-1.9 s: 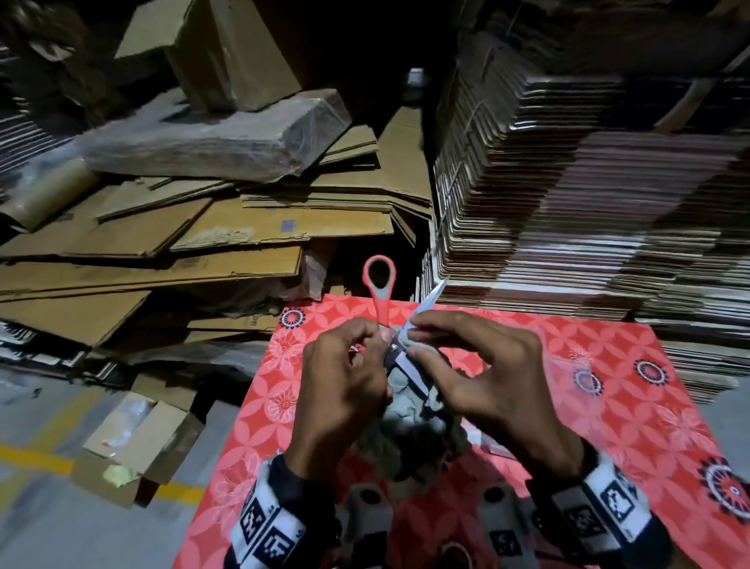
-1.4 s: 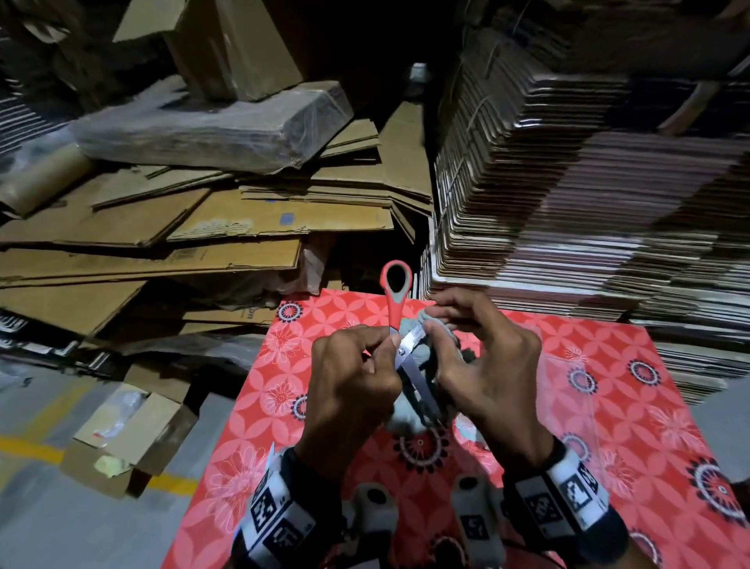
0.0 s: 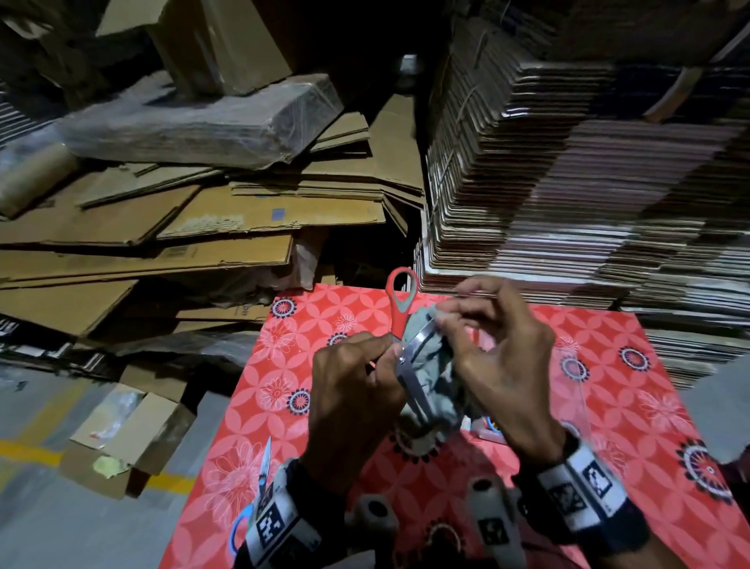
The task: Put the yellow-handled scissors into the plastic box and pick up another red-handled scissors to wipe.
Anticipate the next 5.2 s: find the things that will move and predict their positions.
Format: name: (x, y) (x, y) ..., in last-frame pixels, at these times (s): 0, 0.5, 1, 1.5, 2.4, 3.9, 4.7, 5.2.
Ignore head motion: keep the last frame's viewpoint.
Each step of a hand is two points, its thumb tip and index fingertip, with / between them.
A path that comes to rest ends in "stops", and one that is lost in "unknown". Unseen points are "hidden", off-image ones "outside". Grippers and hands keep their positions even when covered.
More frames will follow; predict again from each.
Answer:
red-handled scissors: (403, 361) (399, 362) (394, 353) (394, 357) (400, 349) (412, 343) stops
grey-green cloth rag: (431, 378) (428, 382) (425, 382) (476, 342) (426, 361) (439, 388) (430, 420) (422, 437)
left hand: (392, 345)/(379, 380) (383, 348)/(379, 376) (382, 345)/(381, 373) (382, 342)/(377, 380) (388, 338)/(393, 362) (395, 336)/(420, 373) (397, 353)/(423, 360) (398, 349)/(431, 328)
right hand: (442, 318)/(459, 295) (430, 329)/(440, 312) (407, 347)/(420, 343) (495, 284)/(527, 279) (430, 316)/(435, 309) (441, 321)/(451, 302) (425, 346)/(436, 345) (431, 353)/(445, 359)

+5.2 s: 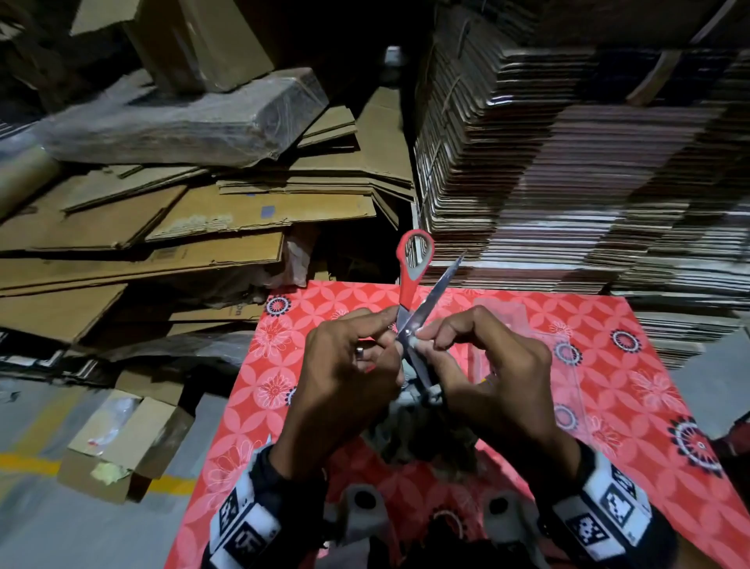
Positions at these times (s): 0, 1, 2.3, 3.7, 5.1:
red-handled scissors: (404, 332) (393, 345) (399, 355) (358, 312) (377, 345)
grey-green cloth rag: (420, 425) (414, 430) (446, 368) (443, 363) (416, 351)
left hand: (393, 339)/(425, 316) (394, 349)/(410, 325) (393, 358)/(399, 368) (361, 308)/(352, 308) (363, 360)/(373, 352)
right hand: (425, 342)/(439, 346) (438, 377)/(441, 390) (451, 285)/(467, 289) (465, 296)/(474, 288) (427, 307)/(433, 290)

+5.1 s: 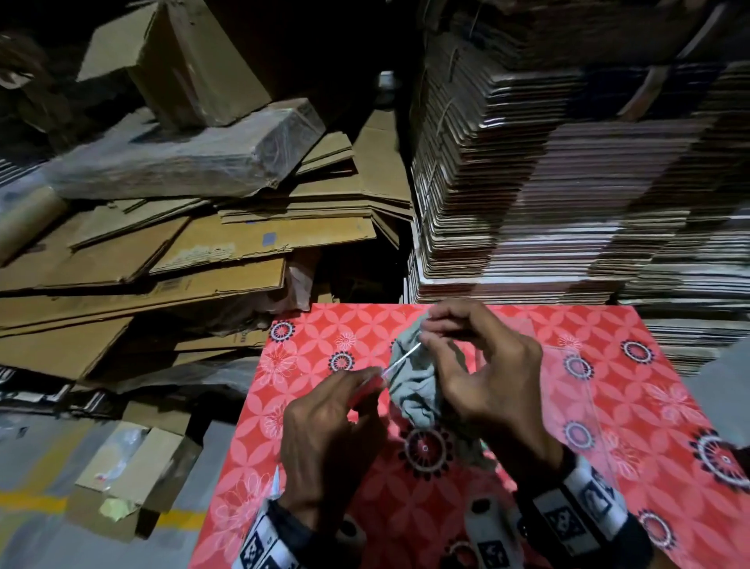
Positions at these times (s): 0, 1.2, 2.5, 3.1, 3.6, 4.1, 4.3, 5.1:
red-handled scissors: (382, 375) (370, 355) (376, 344) (399, 323) (404, 322) (373, 348) (355, 348) (388, 375)
grey-green cloth rag: (422, 381) (417, 410) (442, 475) (434, 472) (429, 474) (420, 481) (423, 480) (435, 410)
left hand: (368, 391)/(378, 383) (367, 367)/(370, 364) (358, 359)/(355, 329) (388, 383)/(378, 394) (367, 372)/(371, 354) (367, 341)/(377, 355) (347, 339)/(362, 348) (387, 368)/(392, 378)
right hand: (430, 335)/(436, 318) (423, 333)/(430, 327) (390, 385)/(406, 409) (407, 366)/(418, 386) (409, 368)/(419, 388) (383, 387)/(390, 410) (388, 393)/(382, 401) (443, 363)/(444, 346)

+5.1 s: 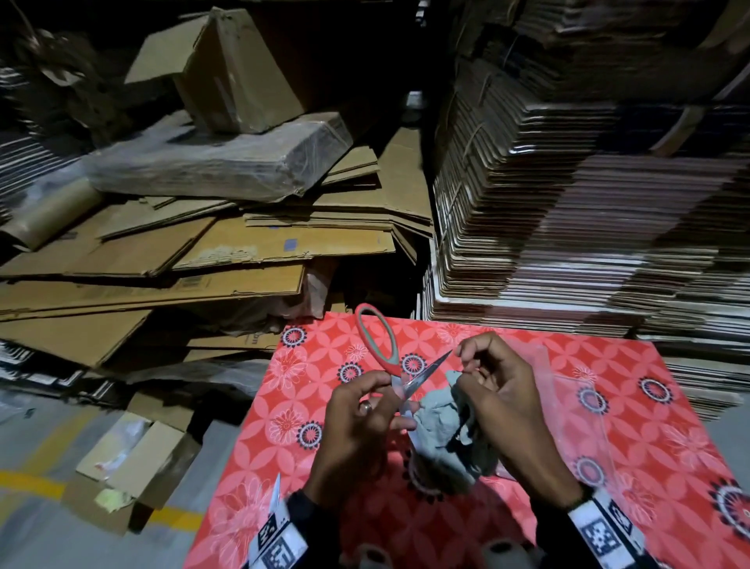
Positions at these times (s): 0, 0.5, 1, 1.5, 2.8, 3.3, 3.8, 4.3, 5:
red-handled scissors: (403, 391) (406, 383) (402, 373) (407, 377) (364, 394) (360, 401) (379, 368) (410, 380) (435, 408)
grey-green cloth rag: (449, 432) (437, 442) (417, 439) (428, 440) (391, 423) (403, 419) (438, 394) (428, 432) (470, 402)
left hand: (402, 384)/(407, 394) (402, 383)/(410, 387) (398, 370)/(414, 377) (397, 373)/(401, 395) (357, 376)/(361, 398) (354, 380)/(341, 415) (369, 360)/(376, 380) (404, 368)/(415, 388) (431, 387)/(437, 421)
right hand: (460, 384)/(463, 367) (419, 379)/(435, 384) (425, 388)/(416, 369) (434, 376)/(424, 370) (419, 359)/(412, 350) (437, 361)/(430, 351) (457, 344)/(457, 335) (426, 385)/(419, 379) (486, 370)/(480, 364)

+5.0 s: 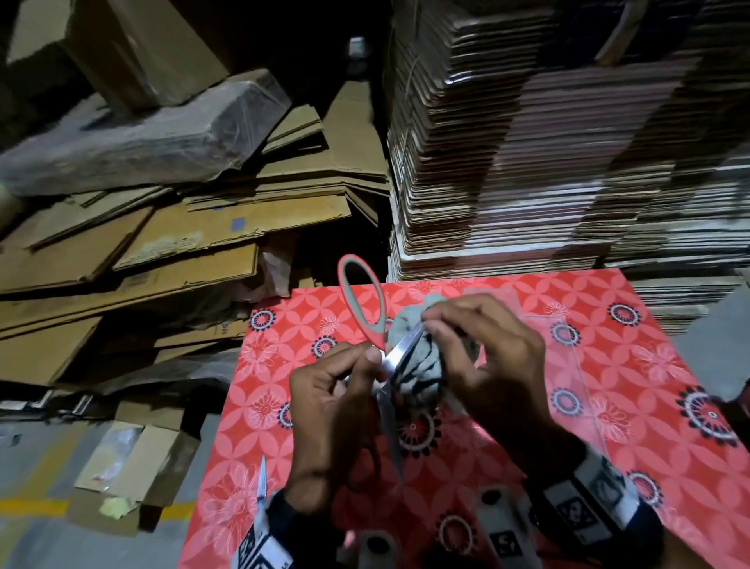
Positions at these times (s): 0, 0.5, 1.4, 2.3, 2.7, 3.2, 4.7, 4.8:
red-handled scissors: (384, 371) (388, 363) (382, 349) (356, 324) (376, 324) (368, 340) (379, 349) (381, 352)
grey-green cloth rag: (424, 358) (445, 375) (429, 434) (418, 445) (416, 419) (417, 433) (402, 416) (403, 417)
left hand: (376, 350)/(388, 383) (381, 345)/(392, 362) (375, 332)/(385, 355) (346, 331)/(356, 327) (293, 319)/(316, 316) (378, 341)/(364, 376) (381, 345)/(384, 389) (380, 347)/(374, 391)
right hand: (438, 322)/(430, 317) (453, 314)/(461, 298) (431, 377)/(408, 371) (421, 389)/(389, 374) (433, 377)/(417, 364) (427, 397)/(409, 385) (400, 353)/(391, 340) (400, 354)/(391, 342)

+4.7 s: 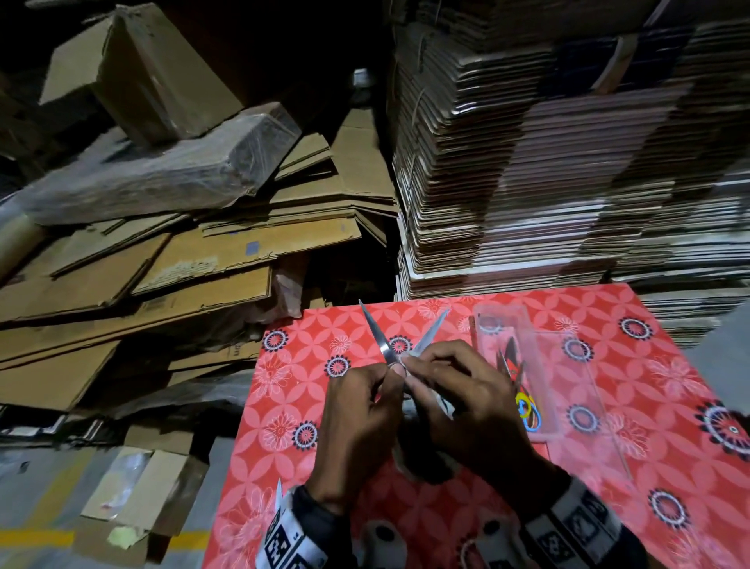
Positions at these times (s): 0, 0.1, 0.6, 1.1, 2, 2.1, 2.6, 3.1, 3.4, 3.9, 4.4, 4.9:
red-handled scissors: (400, 368) (401, 371) (399, 371) (409, 384) (403, 395) (401, 392) (392, 372) (399, 368) (405, 377) (403, 372) (411, 399) (410, 400)
grey-green cloth rag: (424, 434) (426, 436) (422, 438) (433, 416) (437, 390) (432, 384) (457, 392) (433, 395) (437, 408) (431, 436) (455, 402) (461, 414)
left hand: (402, 364)/(406, 407) (400, 366)/(395, 410) (404, 374)/(377, 409) (411, 383)/(386, 424) (405, 390)/(388, 434) (405, 389)/(393, 441) (386, 358)/(385, 409) (399, 360)/(397, 408) (400, 369)/(394, 417) (397, 366)/(400, 409) (402, 379)/(396, 431) (402, 388)/(396, 438)
right hand: (419, 372)/(411, 359) (419, 373)/(411, 361) (418, 373)/(407, 366) (435, 363)/(427, 358) (450, 346)/(442, 338) (428, 378)/(417, 375) (468, 334)/(471, 306) (438, 337)/(436, 328) (442, 341)/(436, 325) (417, 370)/(408, 342) (456, 326)/(455, 287) (456, 333)/(458, 300)

